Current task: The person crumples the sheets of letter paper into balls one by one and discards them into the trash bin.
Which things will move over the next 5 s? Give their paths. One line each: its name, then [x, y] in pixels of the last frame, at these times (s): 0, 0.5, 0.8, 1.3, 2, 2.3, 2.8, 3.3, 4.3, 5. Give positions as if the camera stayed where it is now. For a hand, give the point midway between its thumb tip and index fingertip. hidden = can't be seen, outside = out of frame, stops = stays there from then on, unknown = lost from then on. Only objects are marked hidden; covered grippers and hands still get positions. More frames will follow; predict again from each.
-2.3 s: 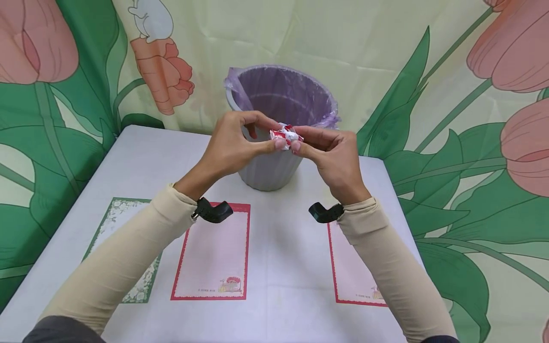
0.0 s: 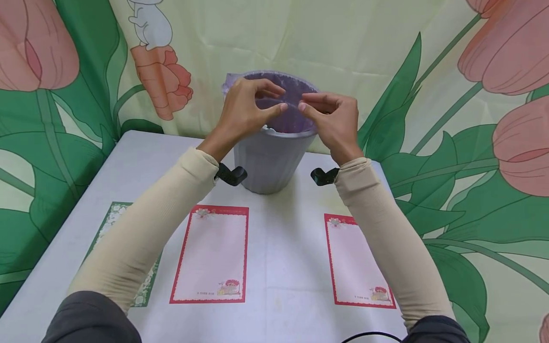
left hand: [287, 99] [292, 121] [286, 142] [265, 173] [232, 210] [219, 221] [205, 231] [197, 239] [193, 238] [193, 242]
right hand: [303, 99] [311, 125] [305, 148] [285, 186] [261, 219] [254, 228] [246, 237] [243, 245] [239, 249] [241, 249]

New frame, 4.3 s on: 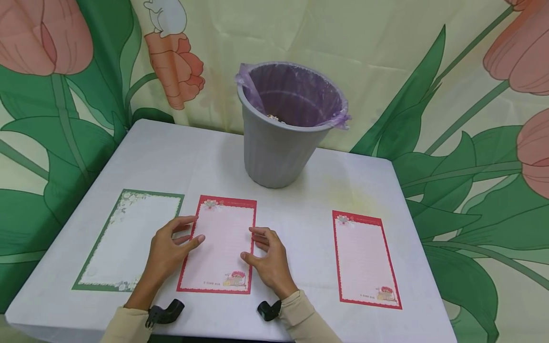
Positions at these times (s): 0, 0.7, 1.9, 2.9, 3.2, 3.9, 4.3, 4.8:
red-bordered letter paper: [219, 245] [222, 250] [227, 240] [231, 244] [233, 247] [242, 246] [248, 243] [245, 240]
left hand: [201, 228] [201, 232] [202, 226] [204, 223] [211, 228] [226, 234] [231, 238] [228, 238]
right hand: [246, 242] [248, 242] [252, 252] [257, 263] [260, 260] [267, 245] [270, 239] [271, 234]

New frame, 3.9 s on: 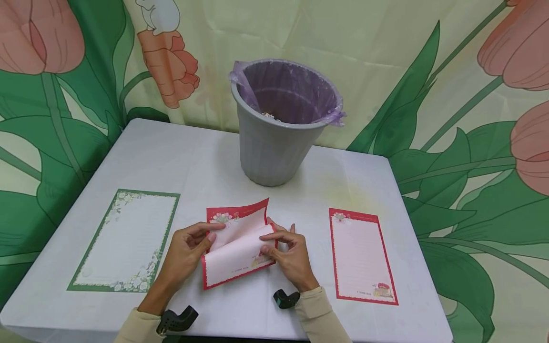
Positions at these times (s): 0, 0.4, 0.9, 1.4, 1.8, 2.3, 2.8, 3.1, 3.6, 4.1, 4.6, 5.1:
red-bordered letter paper: [238, 245] [243, 242] [241, 238] [242, 239] [240, 243] [239, 249] [243, 244] [243, 244] [249, 243] [242, 245] [251, 242] [253, 245]
left hand: [222, 232] [227, 237] [224, 236] [224, 237] [225, 239] [231, 247] [238, 242] [243, 242] [246, 239] [245, 239] [251, 240] [253, 244]
right hand: [263, 243] [267, 237] [267, 232] [266, 231] [266, 232] [260, 239] [259, 240] [255, 243] [249, 244] [247, 241] [258, 236] [261, 237]

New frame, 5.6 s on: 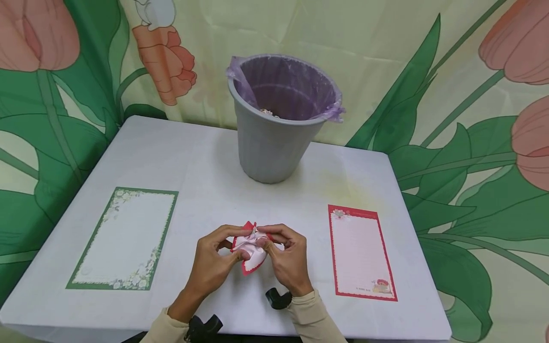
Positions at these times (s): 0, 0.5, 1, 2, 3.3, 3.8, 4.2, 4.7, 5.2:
red-bordered letter paper: [252, 246] [254, 244] [250, 237] [249, 235] [250, 245] [250, 242] [250, 240] [252, 242] [247, 232]
right hand: [260, 235] [264, 232] [254, 233] [253, 231] [260, 234] [259, 233] [266, 216] [263, 219] [260, 218]

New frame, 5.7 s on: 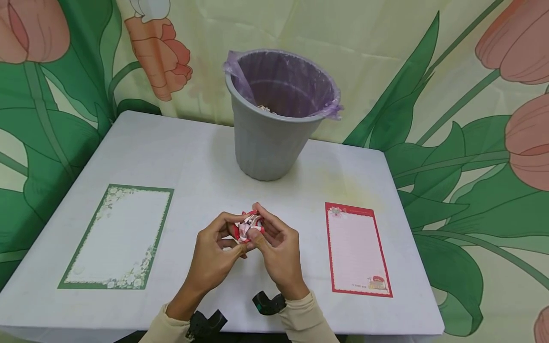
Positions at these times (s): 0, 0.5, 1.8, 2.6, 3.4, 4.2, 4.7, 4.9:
red-bordered letter paper: [248, 228] [246, 232] [244, 238] [239, 230] [243, 236] [245, 222] stops
left hand: [253, 234] [250, 237] [243, 235] [242, 228] [245, 232] [250, 220] stops
right hand: [254, 218] [251, 223] [262, 239] [247, 230] [255, 241] [254, 222] stops

